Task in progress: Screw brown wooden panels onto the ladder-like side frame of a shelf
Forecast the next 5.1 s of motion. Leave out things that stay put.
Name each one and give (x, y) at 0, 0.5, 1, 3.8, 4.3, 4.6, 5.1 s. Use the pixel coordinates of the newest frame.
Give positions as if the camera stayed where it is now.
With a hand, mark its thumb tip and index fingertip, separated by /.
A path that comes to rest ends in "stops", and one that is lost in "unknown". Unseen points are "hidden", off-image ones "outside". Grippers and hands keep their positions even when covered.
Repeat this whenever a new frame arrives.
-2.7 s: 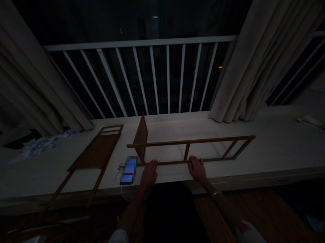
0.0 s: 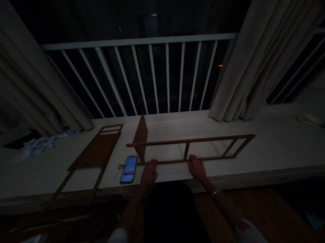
brown wooden shelf panel: (95, 150) (95, 150) (95, 150) hidden hidden hidden (135, 111)
right hand: (191, 164)/(190, 157) (191, 164)/(190, 157) (191, 164)/(190, 157) (188, 163)/(188, 158) (190, 166)/(190, 159) (193, 170)/(195, 160) (211, 142)/(210, 132)

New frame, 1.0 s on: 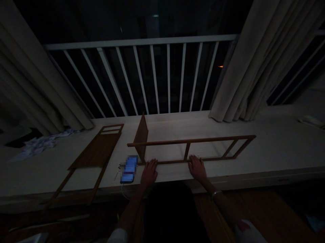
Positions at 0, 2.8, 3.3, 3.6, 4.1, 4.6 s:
brown wooden shelf panel: (96, 150) hidden hidden hidden (137, 110) (182, 138)
right hand: (191, 164)/(191, 157) (189, 164)/(188, 158) (191, 166)/(190, 159) (194, 170)/(195, 160) (212, 142)/(211, 132) (219, 137)/(216, 133)

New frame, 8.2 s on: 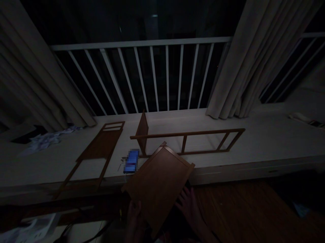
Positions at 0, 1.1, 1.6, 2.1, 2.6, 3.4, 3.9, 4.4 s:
brown wooden shelf panel: (158, 184) (167, 188) (169, 184) (169, 183) (169, 183) (169, 183) (169, 183) (169, 188)
left hand: (140, 202)/(137, 197) (142, 189)/(149, 187) (153, 184)/(152, 179) (154, 184)/(151, 180) (154, 184)/(151, 180) (153, 184)/(151, 180) (153, 185)/(151, 180) (151, 191)/(147, 186)
right hand: (189, 190)/(180, 185) (186, 183)/(183, 175) (186, 178)/(182, 170) (185, 177)/(182, 170) (185, 177)/(182, 170) (184, 176)/(182, 170) (184, 177)/(182, 171) (187, 184)/(185, 179)

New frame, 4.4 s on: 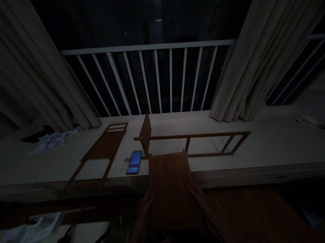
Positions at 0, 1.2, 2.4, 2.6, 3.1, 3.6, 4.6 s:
brown wooden shelf panel: (172, 191) (171, 182) (175, 176) (176, 176) (177, 174) (176, 171) (175, 159)
ladder-like wooden side frame with one panel attached: (187, 145) (187, 145) (187, 145) (187, 145) (187, 145) (187, 145) (183, 136)
right hand: (191, 187)/(189, 182) (203, 202)/(187, 192) (192, 193)/(180, 187) (190, 192)/(180, 186) (188, 191)/(179, 185) (186, 188)/(177, 182) (185, 174)/(175, 168)

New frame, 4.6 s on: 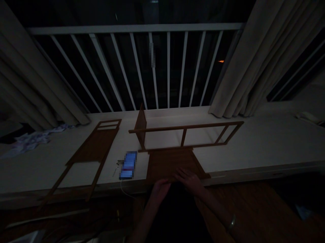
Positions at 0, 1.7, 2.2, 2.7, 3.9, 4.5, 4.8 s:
brown wooden shelf panel: (174, 165) (172, 188) (173, 190) stops
right hand: (186, 182)/(174, 175) (198, 187)/(192, 187) (200, 189)/(194, 189) (200, 188)/(195, 186) (201, 189)/(196, 186) (200, 187)/(194, 185) (200, 186)/(194, 185)

